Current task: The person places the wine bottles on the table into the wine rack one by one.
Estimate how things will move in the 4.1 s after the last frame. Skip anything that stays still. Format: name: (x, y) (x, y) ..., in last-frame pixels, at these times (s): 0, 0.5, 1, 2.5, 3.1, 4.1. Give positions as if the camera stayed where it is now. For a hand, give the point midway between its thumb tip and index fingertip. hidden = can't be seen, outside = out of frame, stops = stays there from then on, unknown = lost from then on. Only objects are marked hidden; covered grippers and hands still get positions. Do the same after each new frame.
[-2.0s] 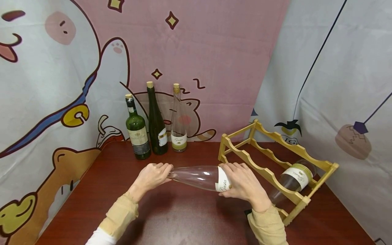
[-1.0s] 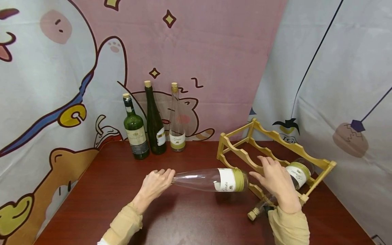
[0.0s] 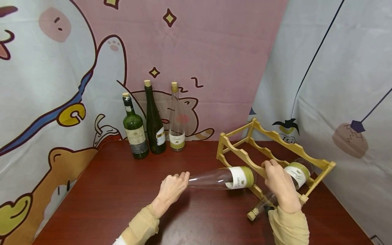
clear wine bottle with white and gold label: (220, 178) (224, 178) (230, 179) (252, 174) (256, 170) (261, 167)
left hand: (184, 179) (188, 182) (194, 186) (226, 194) (235, 191) (243, 188)

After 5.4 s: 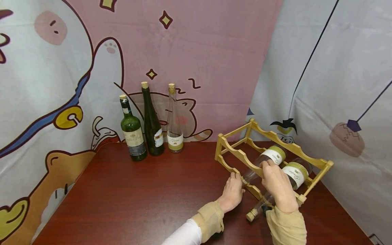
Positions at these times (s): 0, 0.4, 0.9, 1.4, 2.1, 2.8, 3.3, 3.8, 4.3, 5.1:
left hand: (244, 186) (244, 185) (245, 187) (244, 187) (232, 172) (191, 125) (175, 105) (176, 97) (177, 100) (178, 107)

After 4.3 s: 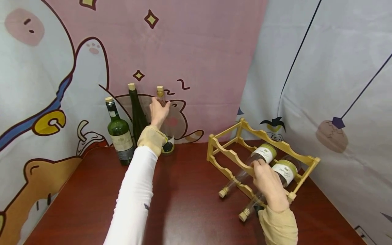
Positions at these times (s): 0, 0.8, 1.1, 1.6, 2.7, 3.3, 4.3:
clear wine bottle with white and gold label: (165, 126) (165, 132) (166, 136) (165, 141) (153, 146) (148, 153) (156, 163)
left hand: (166, 101) (167, 109) (169, 114) (162, 124) (141, 134) (125, 147) (122, 161)
right hand: (258, 173) (258, 174) (258, 173) (258, 173) (258, 174) (258, 173) (245, 165)

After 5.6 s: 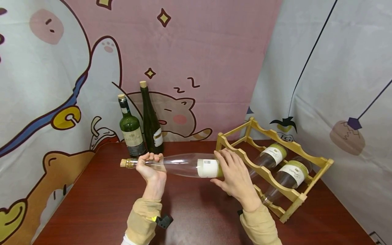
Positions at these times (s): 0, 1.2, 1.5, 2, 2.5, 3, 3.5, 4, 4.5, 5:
clear wine bottle with white and gold label: (184, 165) (191, 169) (195, 166) (205, 158) (207, 160) (206, 161) (205, 164) (204, 165) stops
left hand: (149, 157) (157, 156) (162, 150) (184, 153) (191, 171) (187, 162) (181, 160) (172, 161) (171, 165) (169, 170)
right hand: (215, 168) (215, 173) (218, 171) (229, 166) (230, 167) (229, 167) (229, 168) stops

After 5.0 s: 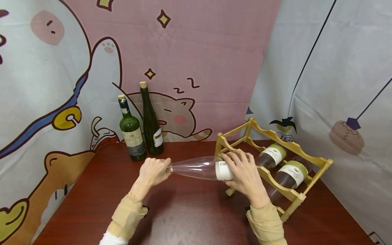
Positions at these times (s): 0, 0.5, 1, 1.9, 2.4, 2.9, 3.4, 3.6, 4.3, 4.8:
clear wine bottle with white and gold label: (202, 168) (202, 166) (199, 167) (196, 170) (198, 170) (199, 168) (202, 167) (203, 166) (209, 166) (215, 165)
left hand: (168, 170) (168, 171) (165, 174) (164, 180) (167, 181) (170, 180) (173, 180) (175, 181) (183, 183) (189, 181)
right hand: (226, 169) (240, 165) (260, 170) (270, 178) stops

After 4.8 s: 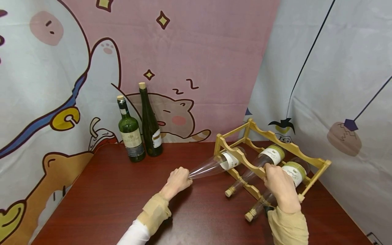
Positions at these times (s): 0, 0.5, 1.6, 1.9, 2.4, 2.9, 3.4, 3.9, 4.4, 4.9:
clear wine bottle with white and gold label: (214, 165) (220, 163) (228, 159) (230, 157) (234, 155) (236, 154) stops
left hand: (188, 182) (195, 180) (206, 177) (209, 176) (213, 175) (216, 175) (218, 173) (220, 173) (222, 168) (220, 170)

